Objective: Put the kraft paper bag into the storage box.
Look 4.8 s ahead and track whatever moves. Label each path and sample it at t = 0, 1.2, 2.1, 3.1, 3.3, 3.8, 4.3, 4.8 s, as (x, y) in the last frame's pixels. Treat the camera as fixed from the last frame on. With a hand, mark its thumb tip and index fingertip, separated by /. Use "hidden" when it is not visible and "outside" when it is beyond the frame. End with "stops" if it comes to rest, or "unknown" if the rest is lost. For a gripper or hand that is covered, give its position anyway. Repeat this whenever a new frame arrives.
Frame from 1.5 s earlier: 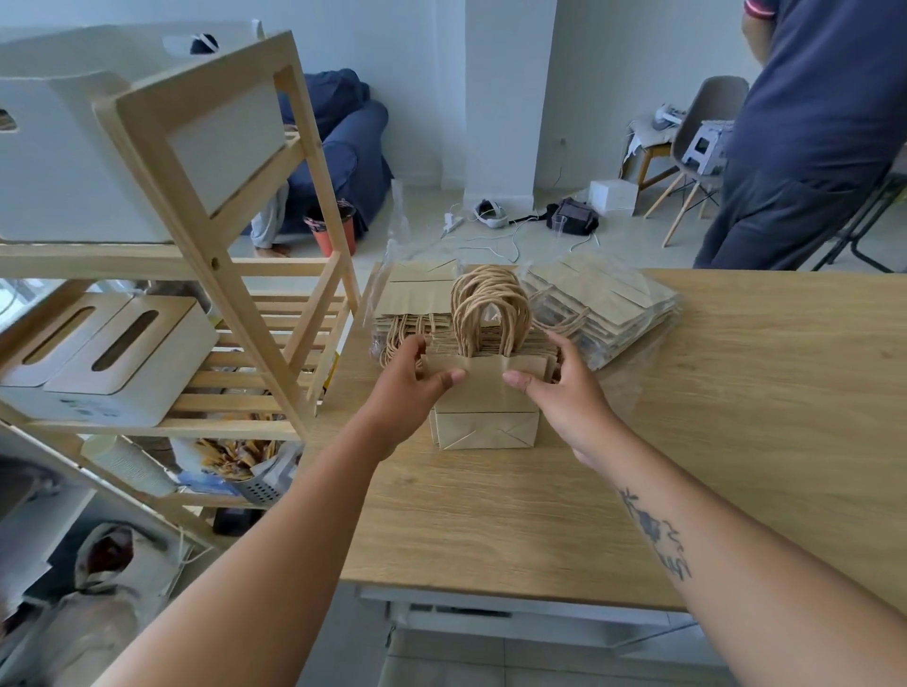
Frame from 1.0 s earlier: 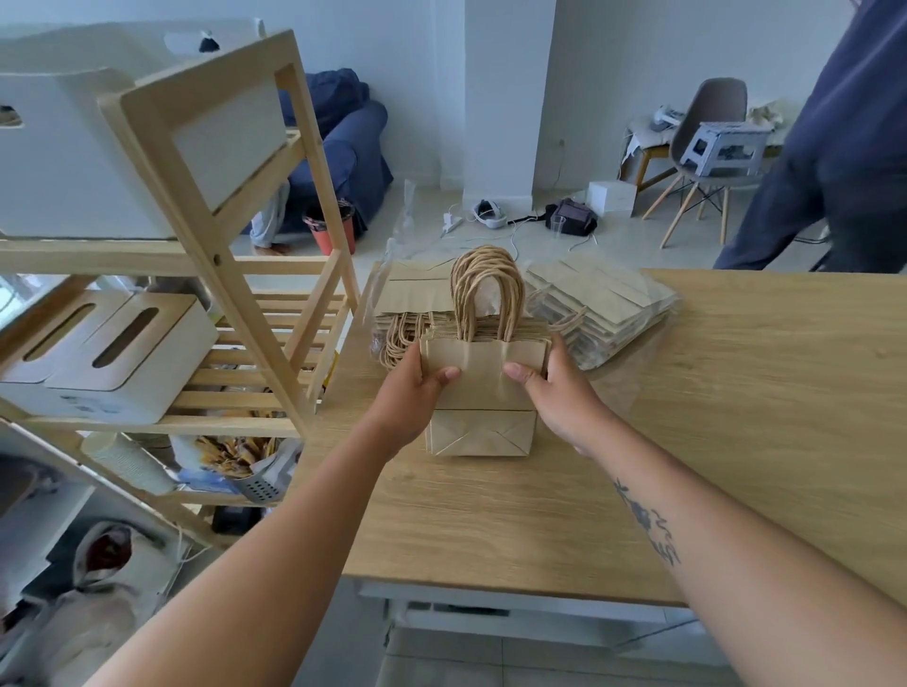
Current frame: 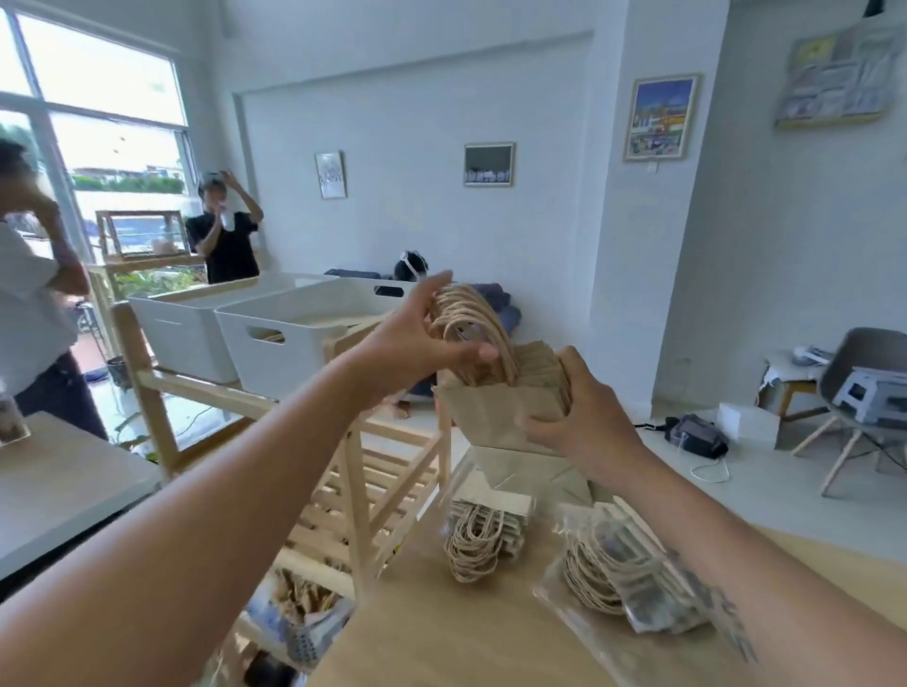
stack of small kraft paper bags: (510, 418) (302, 312) (320, 313) (347, 317) stops
stack of large kraft paper bags: (635, 559) (635, 559) (635, 559) (635, 559) (635, 559) (635, 559) (635, 559) (589, 467)
plastic pack of large kraft bags: (633, 584) (633, 584) (633, 584) (633, 584) (633, 584) (633, 584) (602, 508) (599, 502)
left hand: (492, 358)/(462, 281) (290, 332)/(296, 304) (324, 326)/(320, 292) (521, 414)/(512, 388) (550, 483)/(549, 447) (586, 555)/(604, 528) (610, 471)/(618, 471) (617, 456)/(626, 463)
right hand: (516, 421)/(537, 380) (335, 330)/(337, 290) (359, 327)/(357, 310) (575, 421)/(576, 396) (610, 498)/(612, 476) (647, 596)/(649, 571) (653, 562)/(689, 576) (574, 563)/(596, 563)

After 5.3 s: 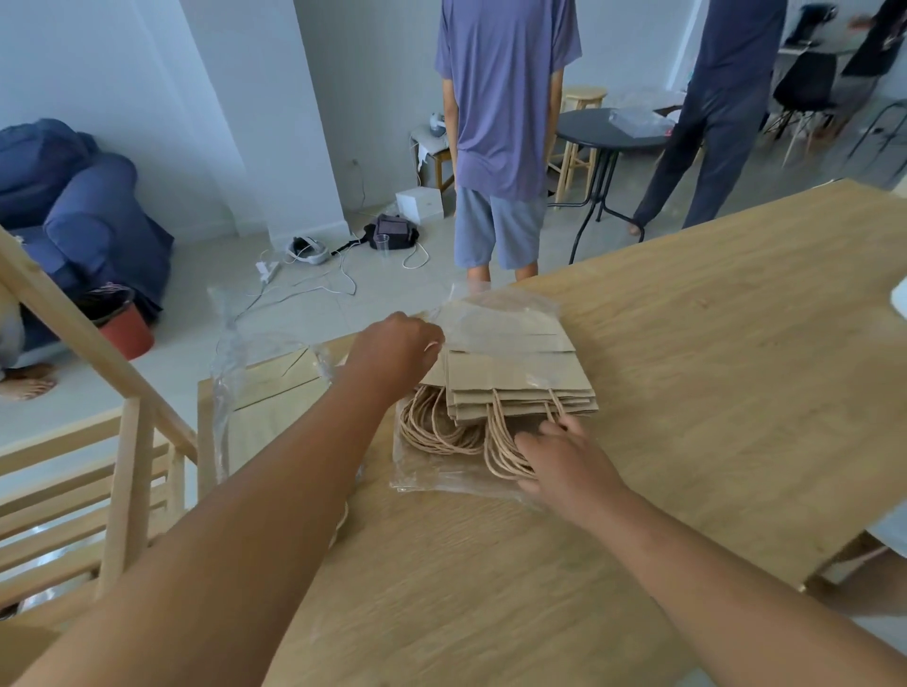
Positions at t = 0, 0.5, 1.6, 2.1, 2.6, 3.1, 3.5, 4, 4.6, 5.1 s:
stack of large kraft paper bags: (513, 371) (604, 444) (485, 558) (423, 590) (465, 610) (488, 632) (472, 645) (492, 632) (506, 610) (507, 610)
plastic pack of large kraft bags: (475, 375) (505, 381) (513, 385) stops
left hand: (435, 339)/(438, 338) (503, 489)/(505, 414) (459, 595)/(455, 567) (376, 581)/(298, 541) (423, 626)/(357, 589) outside/(395, 657) outside/(379, 660) outside/(430, 612) (458, 678)/(381, 616) (459, 682)/(381, 622)
right hand: (515, 473)/(520, 445) (683, 633)/(704, 596) (544, 414)/(548, 353) (464, 579)/(485, 554) (529, 580)/(532, 520) (581, 587)/(569, 533) (567, 608)/(573, 539) (580, 643)/(567, 554) (584, 605)/(579, 529) (585, 603)/(581, 527)

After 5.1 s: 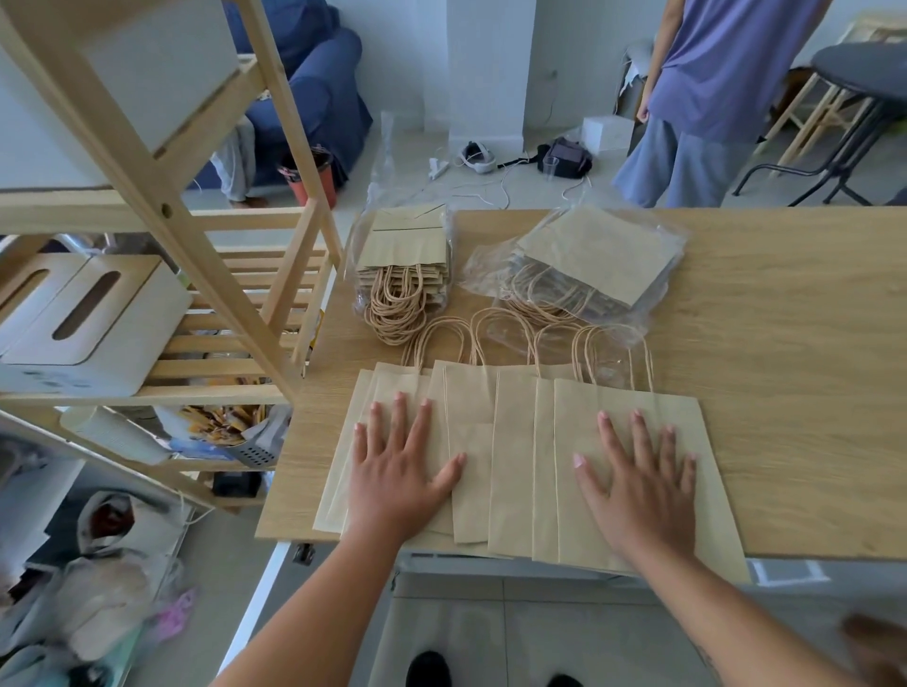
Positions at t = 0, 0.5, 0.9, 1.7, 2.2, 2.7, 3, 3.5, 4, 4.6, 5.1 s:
stack of large kraft paper bags: (522, 465) (520, 466) (499, 463) (487, 470) (486, 406) (490, 389) (494, 374) (500, 389) (518, 342) hidden outside
left hand: (459, 452)/(421, 394) (405, 419)/(349, 397) (431, 390)/(379, 415) (471, 404)/(422, 421) (466, 349)/(422, 336) (463, 375)/(417, 316) (473, 372)/(427, 309) (499, 343)/(523, 194) (421, 313)/(429, 280) unknown
right hand: (581, 457)/(609, 411) (650, 455)/(679, 420) (551, 442)/(588, 408) (521, 426)/(541, 428) (523, 364)/(547, 343) (525, 378)/(570, 322) (533, 382)/(567, 323) (536, 398)/(540, 361) (550, 360)/(550, 352) outside outside

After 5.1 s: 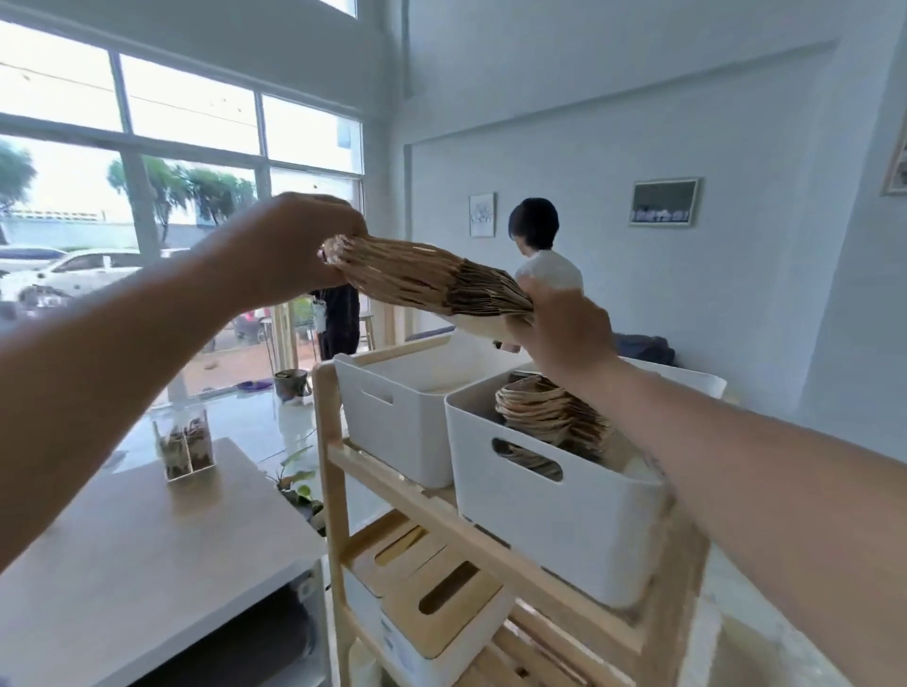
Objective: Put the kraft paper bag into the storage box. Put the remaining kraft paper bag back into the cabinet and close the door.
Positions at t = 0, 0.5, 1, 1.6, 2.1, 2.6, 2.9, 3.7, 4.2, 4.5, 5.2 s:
stack of large kraft paper bags: (461, 293) (428, 337) (435, 374) (420, 380) (420, 380) hidden hidden hidden hidden hidden hidden
left hand: (350, 271)/(361, 245) (362, 319)/(365, 311) (388, 376)/(385, 365) (442, 329)/(439, 332) (798, 482)/(779, 483) outside outside outside outside outside unknown
right hand: (513, 306)/(512, 284) (465, 341)/(459, 329) (476, 411)/(496, 395) (496, 353)/(502, 335) outside outside outside outside outside outside unknown

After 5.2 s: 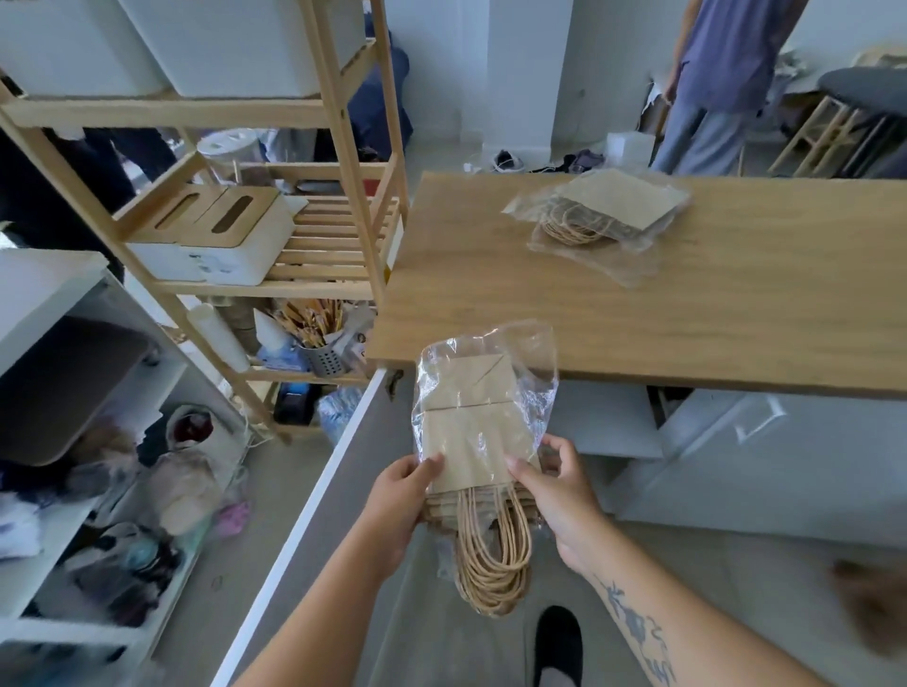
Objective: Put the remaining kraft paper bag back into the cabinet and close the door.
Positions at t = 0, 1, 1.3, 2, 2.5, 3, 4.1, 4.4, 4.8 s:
plastic pack of small kraft bags: (478, 442) (463, 417) (452, 394) stops
plastic pack of large kraft bags: (607, 210) (607, 210) (607, 210) (607, 210) (607, 210) (607, 210) (600, 238) (579, 288) (532, 403)
left hand: (441, 459)/(447, 470) (445, 424)/(430, 429) (459, 419)/(439, 408) (448, 425)/(435, 404) (473, 371)/(462, 385) (541, 248)/(530, 236) (580, 217)/(556, 231) (543, 268)/(524, 288) (484, 397)/(468, 419)
right hand: (507, 457)/(531, 441) (481, 419)/(493, 412) (468, 394)/(480, 388) (469, 390)/(482, 381) (537, 381)/(552, 405) (644, 249)/(648, 260) (638, 230)/(646, 231) (614, 289)/(622, 288) (567, 414)/(588, 409)

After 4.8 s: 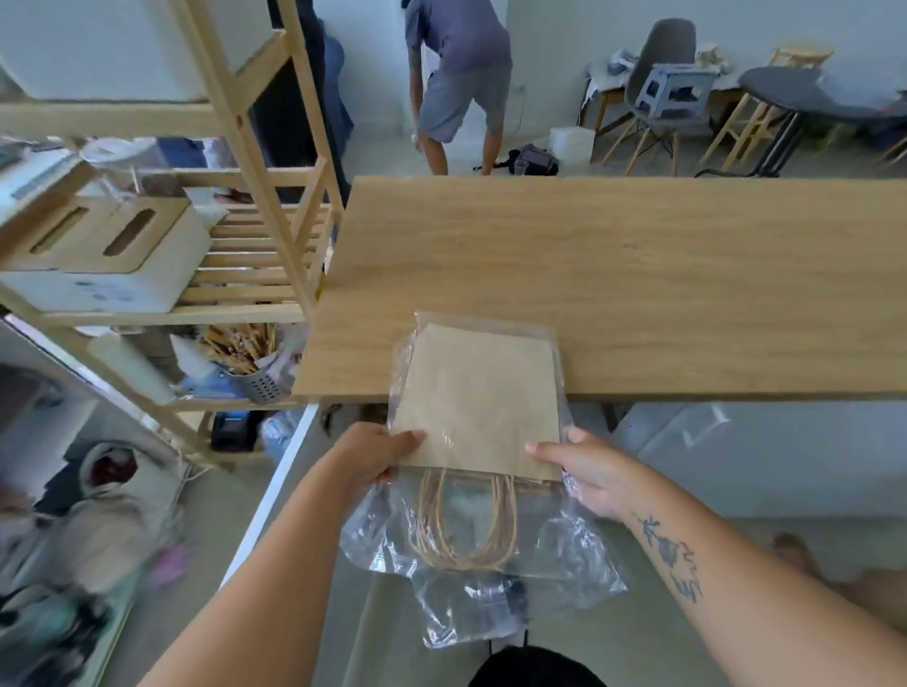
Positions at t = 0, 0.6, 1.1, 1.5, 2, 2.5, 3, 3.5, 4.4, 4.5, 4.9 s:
plastic pack of large kraft bags: (479, 432) (483, 546) (493, 449) (480, 401) (479, 418) stops
white cabinet door: (291, 503) (291, 503) (291, 503) (291, 503) (291, 503) outside outside outside (530, 557) (555, 540) (541, 488)
left hand: (425, 433)/(410, 456) (427, 551)/(415, 570) (458, 452)/(436, 452) (436, 425)/(440, 418) (428, 454)/(425, 447) (282, 612)/(262, 579) outside outside (488, 538)/(482, 478) (508, 512)/(498, 461) (491, 481)/(480, 432)
right hand: (514, 447)/(538, 432) (518, 568)/(549, 542) (527, 461)/(530, 455) (501, 418)/(510, 406) (504, 434)/(517, 407) (350, 500)/(340, 471) (257, 628)/(200, 586) (311, 630)/(256, 595) (560, 535)/(540, 487) (577, 535)/(562, 477) (627, 504)/(608, 453)

